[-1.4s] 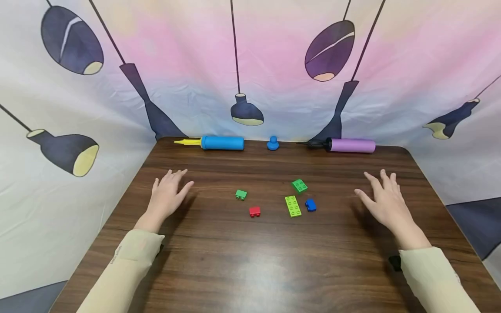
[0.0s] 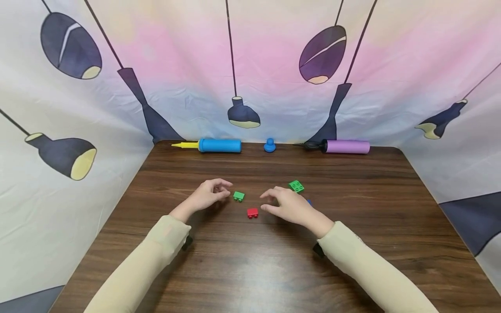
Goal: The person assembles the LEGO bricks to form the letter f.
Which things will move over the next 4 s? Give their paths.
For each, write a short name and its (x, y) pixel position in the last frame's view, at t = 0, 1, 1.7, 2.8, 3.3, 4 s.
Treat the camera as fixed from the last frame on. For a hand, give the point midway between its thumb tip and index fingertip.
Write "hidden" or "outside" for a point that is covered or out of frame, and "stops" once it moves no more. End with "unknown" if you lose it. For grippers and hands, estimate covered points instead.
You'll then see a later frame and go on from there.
small red brick: (252, 213) (252, 213) (252, 214) (259, 237) (261, 245) (256, 226)
left hand: (223, 190) (229, 192) (230, 198) (230, 197) (228, 196) (231, 199)
right hand: (255, 204) (247, 213) (248, 215) (249, 214) (249, 236) (249, 227)

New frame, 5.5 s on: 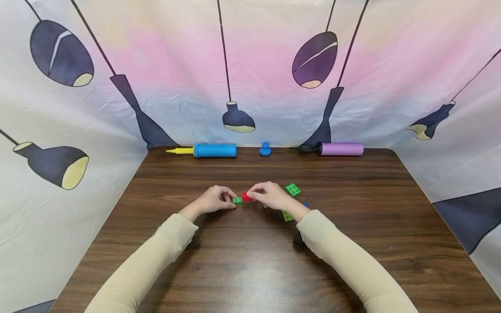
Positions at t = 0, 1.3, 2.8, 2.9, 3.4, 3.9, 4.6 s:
right hand: (241, 196) (231, 199) stops

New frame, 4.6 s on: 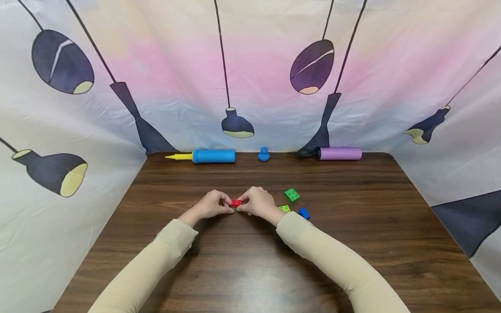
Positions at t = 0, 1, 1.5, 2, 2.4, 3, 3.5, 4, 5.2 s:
right hand: (229, 207) (228, 206) (228, 206) (227, 207) (228, 209) (236, 206) (250, 200) (279, 213) (277, 217)

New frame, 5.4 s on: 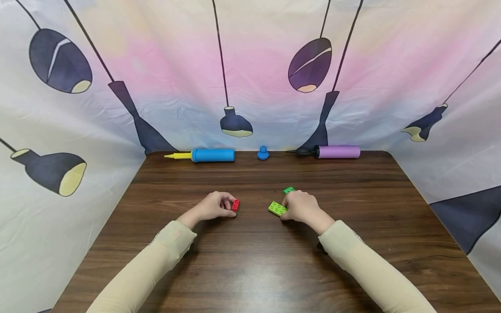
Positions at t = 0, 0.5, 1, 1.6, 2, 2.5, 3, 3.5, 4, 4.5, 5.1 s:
long lime green brick: (277, 209) (273, 192) (263, 187) (247, 192) (238, 198) (239, 202) stops
right hand: (275, 213) (269, 196) (261, 190) (245, 191) (236, 198) (236, 202) (235, 203) (234, 203) (235, 204) (243, 198) (286, 206)

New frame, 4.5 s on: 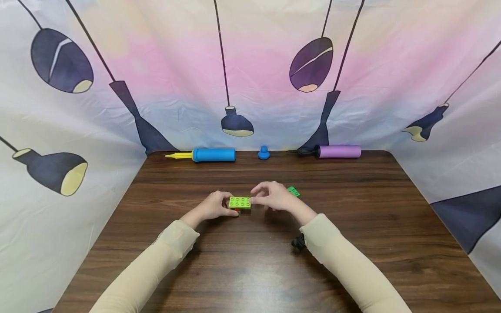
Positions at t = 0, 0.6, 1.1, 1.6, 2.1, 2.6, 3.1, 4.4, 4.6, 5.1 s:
small blue brick: hidden hidden (304, 213) (296, 208) (275, 196) (263, 187) (251, 188) (240, 196) stops
right hand: (244, 197) (288, 206) (298, 215) (290, 211) (268, 196) (255, 188) (242, 189) (232, 198) stops

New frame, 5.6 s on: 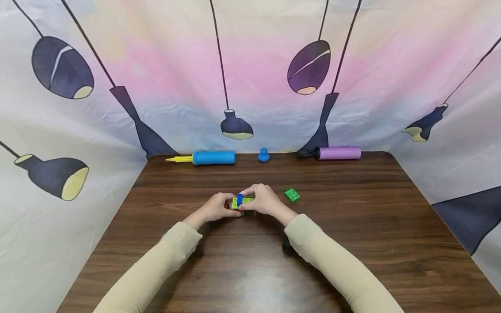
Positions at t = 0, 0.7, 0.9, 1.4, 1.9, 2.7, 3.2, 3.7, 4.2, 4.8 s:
right hand: (233, 201) (231, 202) (231, 202) (232, 202) (232, 203) (230, 201) (231, 201) (232, 202) (275, 185) (283, 190)

